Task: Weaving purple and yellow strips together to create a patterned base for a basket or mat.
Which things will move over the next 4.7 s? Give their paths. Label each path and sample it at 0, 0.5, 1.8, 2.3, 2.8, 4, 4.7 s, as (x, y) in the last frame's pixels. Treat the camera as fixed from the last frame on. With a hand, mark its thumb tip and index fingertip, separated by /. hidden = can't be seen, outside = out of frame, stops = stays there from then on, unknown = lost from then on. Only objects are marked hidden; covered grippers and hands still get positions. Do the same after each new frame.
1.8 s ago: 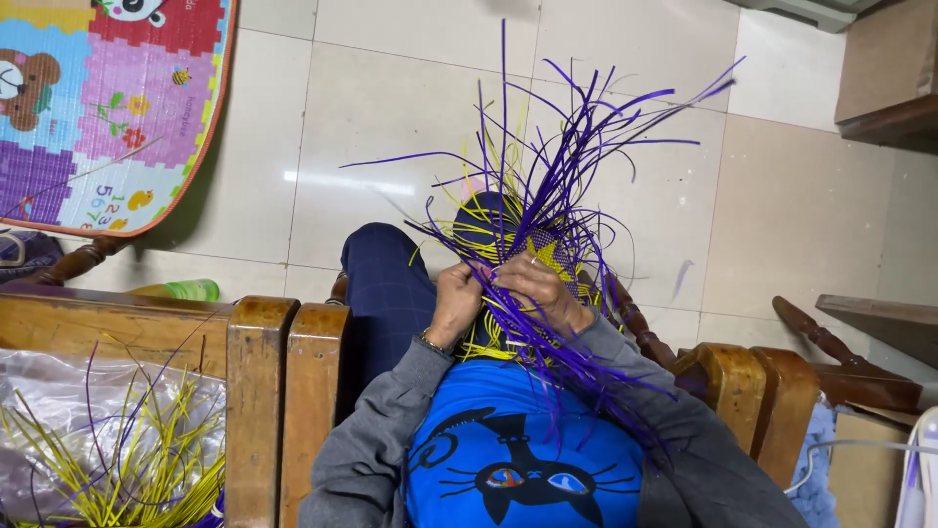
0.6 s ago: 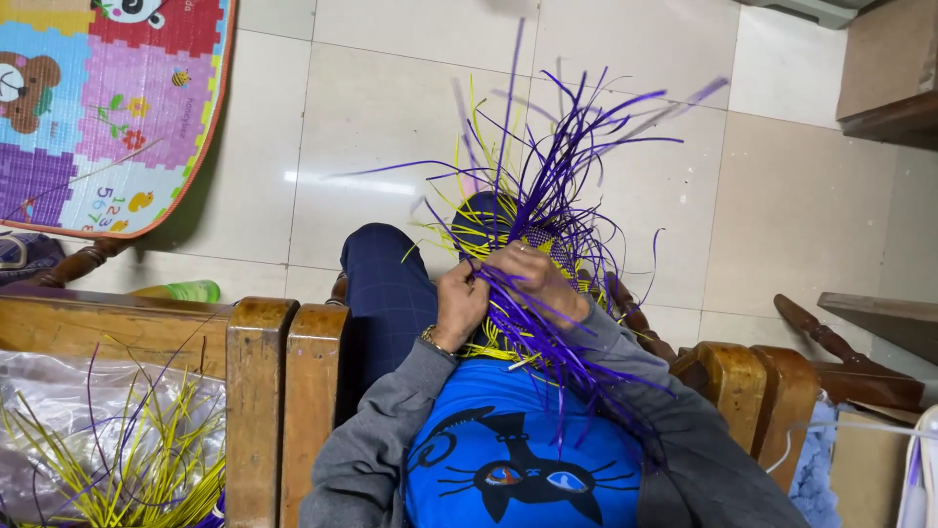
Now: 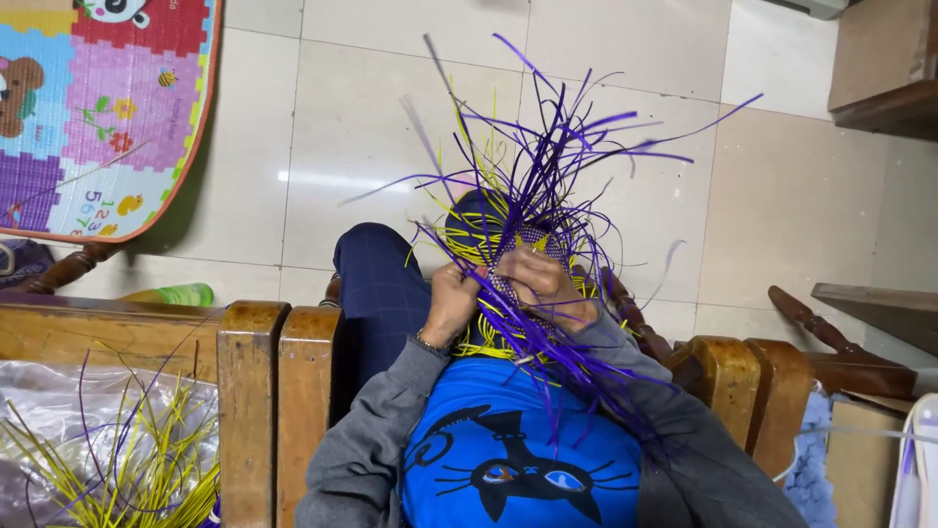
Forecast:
left hand: (488, 261)/(492, 265) (488, 265)/(488, 270) (405, 232)/(413, 237) (460, 283)/(464, 282) (463, 277)/(470, 276) stops
right hand: (506, 276)/(492, 275) (490, 263)/(482, 259) (490, 322)/(486, 326) (465, 282)/(465, 278) (471, 277)/(462, 262) (473, 282)/(467, 268) (474, 271)/(474, 274)

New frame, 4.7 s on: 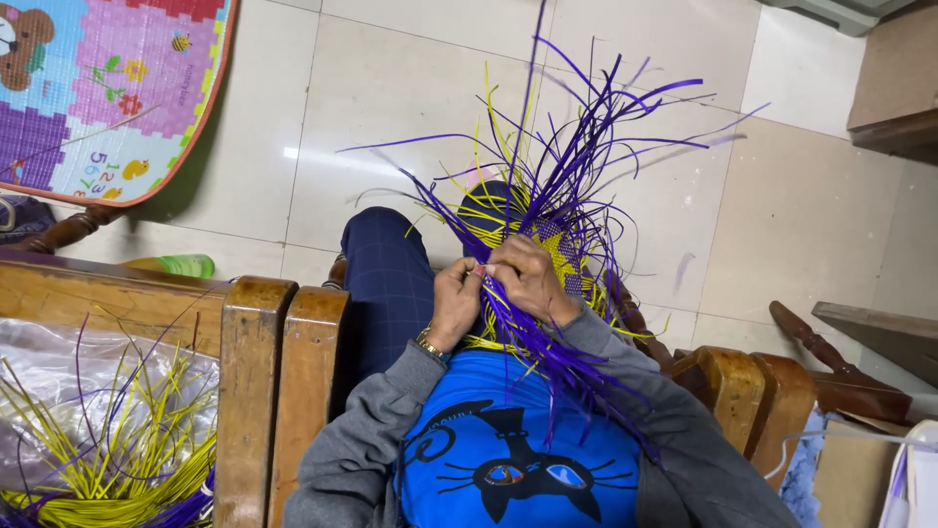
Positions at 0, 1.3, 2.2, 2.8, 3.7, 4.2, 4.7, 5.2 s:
left hand: (478, 271)/(487, 271) (500, 264)/(501, 267) (503, 255)/(501, 256) (505, 261)/(512, 256) (512, 247)/(501, 250) (500, 248)/(502, 253) (492, 253)/(495, 251) (489, 248)/(492, 257)
right hand: (487, 265)/(487, 268) (503, 305)/(503, 307) (515, 261)/(503, 254) (516, 258)/(508, 252) (456, 324)/(460, 327) (522, 261)/(522, 251) (500, 238)/(498, 241) (503, 261)/(499, 265)

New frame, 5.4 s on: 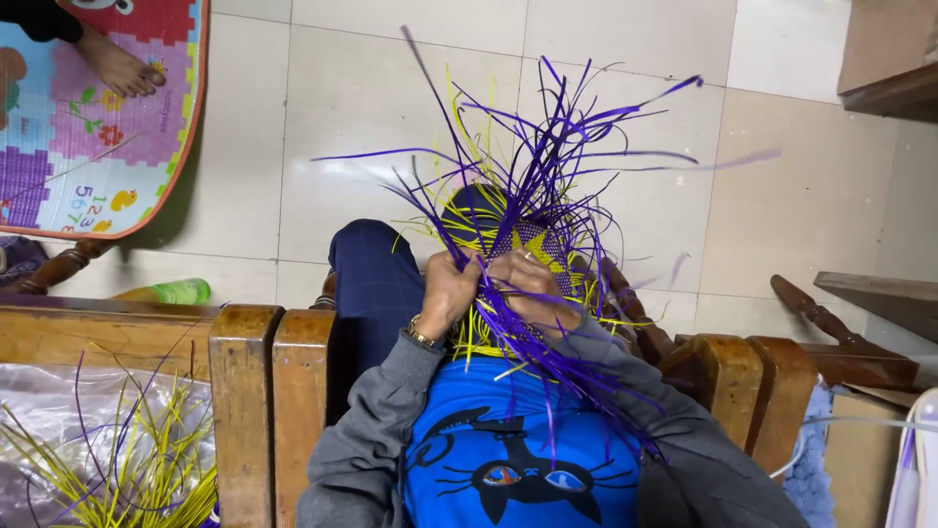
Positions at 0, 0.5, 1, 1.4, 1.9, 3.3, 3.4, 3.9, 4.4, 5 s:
purple and yellow woven base with loose strips: (526, 267) (520, 279) (524, 265) (518, 271) stops
left hand: (476, 260)/(481, 266) (468, 272)/(472, 268) (470, 260)/(463, 266) (448, 247)/(437, 255) (469, 269)/(458, 274) (461, 266)/(473, 262) (462, 265)/(473, 261) (461, 274)/(460, 279) (471, 263)/(476, 265) (473, 266)/(477, 260)
right hand: (494, 278)/(485, 277) (478, 266)/(475, 264) (481, 308)/(457, 313) (471, 313)/(459, 331) (476, 309)/(462, 322) (469, 275)/(463, 260) (473, 273)/(464, 259) (482, 273)/(470, 251) (472, 277)/(470, 270) (510, 182)/(487, 180)

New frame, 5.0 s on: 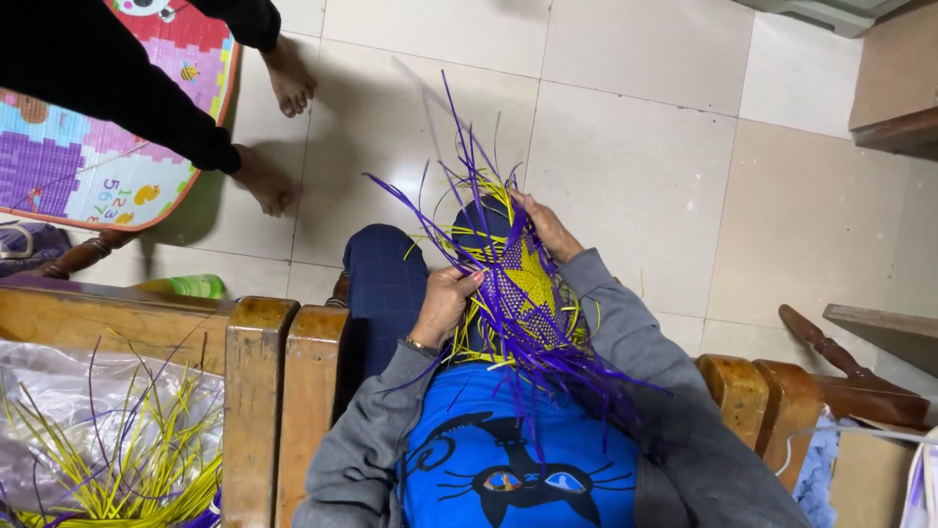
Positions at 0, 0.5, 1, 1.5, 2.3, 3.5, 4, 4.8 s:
left hand: (485, 273)/(489, 267) (476, 274)/(475, 277) (476, 287)/(479, 288) (474, 285)/(482, 284) (478, 279)/(484, 284) (480, 276)/(488, 279) (491, 269)/(492, 280) (494, 269)/(496, 270)
right hand: (525, 192)/(502, 190) (492, 267)/(509, 262) (498, 286)/(496, 276) (482, 276)/(469, 274) (476, 283)/(471, 280) (489, 282)/(481, 275) (496, 270)/(490, 273) (494, 263)/(489, 265)

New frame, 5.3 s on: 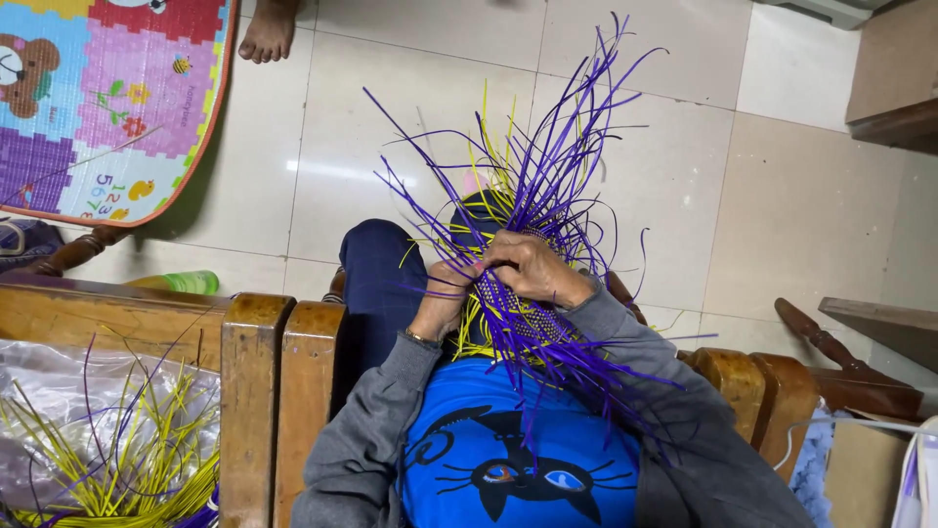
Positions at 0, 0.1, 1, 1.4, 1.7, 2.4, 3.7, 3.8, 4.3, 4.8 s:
purple and yellow woven base with loose strips: (523, 287) (523, 287) (522, 287) (525, 280) (531, 276) (534, 276) (530, 284) (531, 284) (533, 284) (543, 273)
right hand: (493, 264)/(483, 262) (488, 262)/(482, 261) (485, 255)/(480, 262) (493, 279)/(491, 284) (498, 283)/(485, 293) (494, 317)/(491, 342) (502, 275)/(500, 267) (501, 265)/(497, 255) (507, 264)/(498, 256) (486, 271)/(478, 270)

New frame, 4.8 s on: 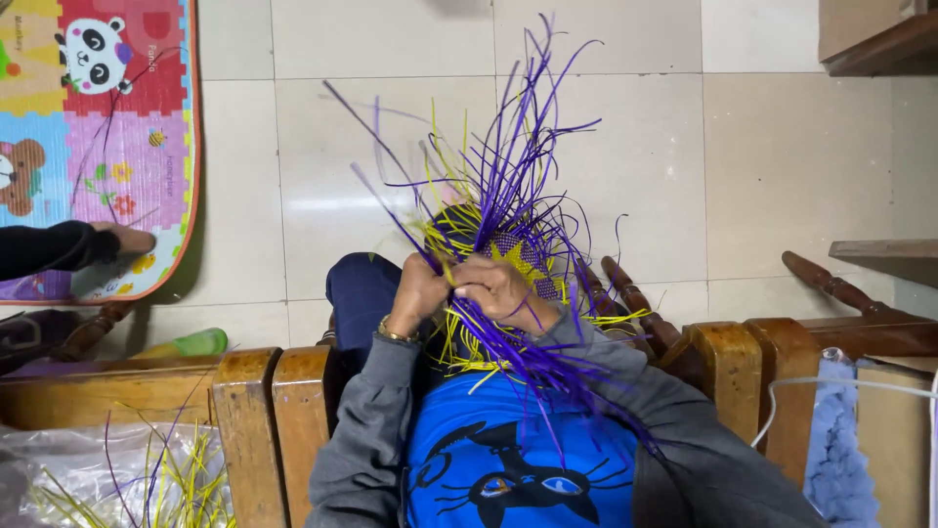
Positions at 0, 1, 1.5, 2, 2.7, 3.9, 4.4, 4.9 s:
purple and yellow woven base with loose strips: (513, 279) (504, 286) (508, 285) (458, 294) (475, 281) stops
left hand: (462, 268)/(458, 274) (486, 261)/(482, 267) (474, 276)/(479, 276) (423, 290)/(428, 285) (429, 285)/(436, 292) (439, 283)/(443, 286) (445, 278)/(446, 284) (443, 270)/(441, 274)
right hand: (453, 288)/(445, 289) (485, 278)/(478, 271) (467, 260)/(467, 261) (428, 288)/(425, 285) (436, 307)/(432, 303) (439, 272)/(439, 281) (438, 296)/(450, 286) (450, 346)/(450, 318)

